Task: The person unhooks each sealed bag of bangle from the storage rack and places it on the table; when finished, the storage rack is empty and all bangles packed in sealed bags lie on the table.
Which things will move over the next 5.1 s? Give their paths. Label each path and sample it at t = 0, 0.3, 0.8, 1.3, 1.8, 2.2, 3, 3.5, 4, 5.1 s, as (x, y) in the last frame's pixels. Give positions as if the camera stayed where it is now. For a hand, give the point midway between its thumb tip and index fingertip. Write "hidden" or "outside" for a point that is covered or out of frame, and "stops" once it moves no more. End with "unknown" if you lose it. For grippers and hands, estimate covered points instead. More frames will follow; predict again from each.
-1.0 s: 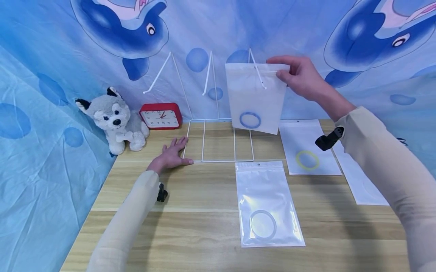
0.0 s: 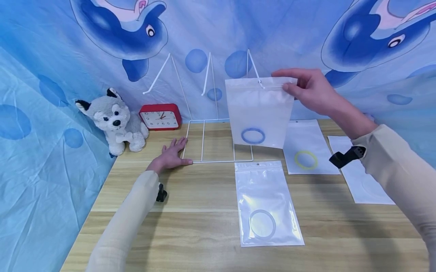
white sealed bag with blue bangle: (260, 113) (262, 115) (264, 120) (264, 119) (247, 135) (233, 143) (202, 188) (204, 190) (207, 199) (207, 204)
right hand: (276, 78) (278, 81) (282, 83) (284, 82) (266, 99) (250, 113) (218, 154) (216, 151) (216, 160) (215, 166)

